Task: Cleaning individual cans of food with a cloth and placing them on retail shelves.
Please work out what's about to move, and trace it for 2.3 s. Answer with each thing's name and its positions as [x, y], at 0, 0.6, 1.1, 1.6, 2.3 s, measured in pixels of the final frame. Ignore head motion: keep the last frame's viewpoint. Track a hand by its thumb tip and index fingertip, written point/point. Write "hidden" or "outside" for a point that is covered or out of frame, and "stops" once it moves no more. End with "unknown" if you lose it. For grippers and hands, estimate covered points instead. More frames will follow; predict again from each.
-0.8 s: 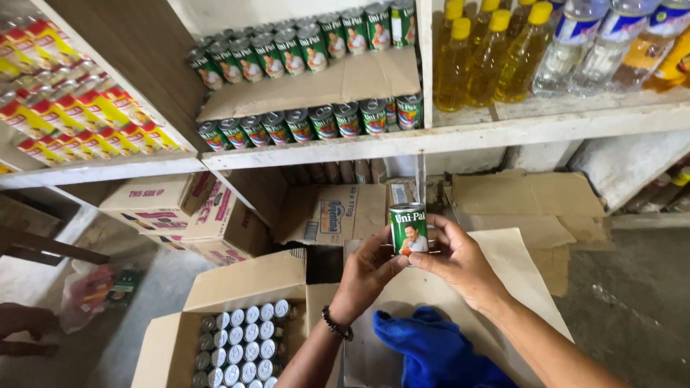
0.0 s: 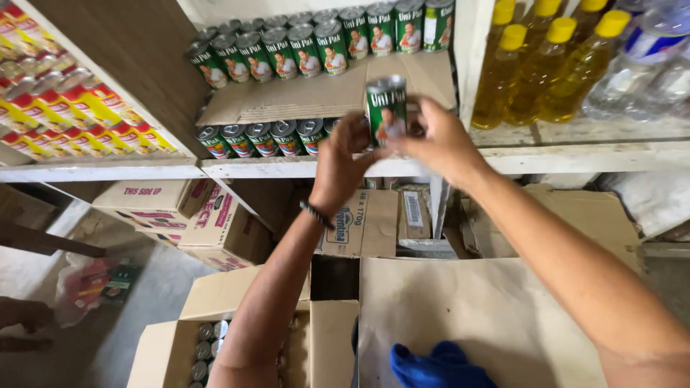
left hand: [394, 154]/[366, 113] [358, 78]/[354, 67] [360, 82]/[354, 67] [356, 83]/[358, 60] [395, 287]/[395, 266]
right hand: [378, 142]/[398, 96] [355, 61]/[363, 59] unknown

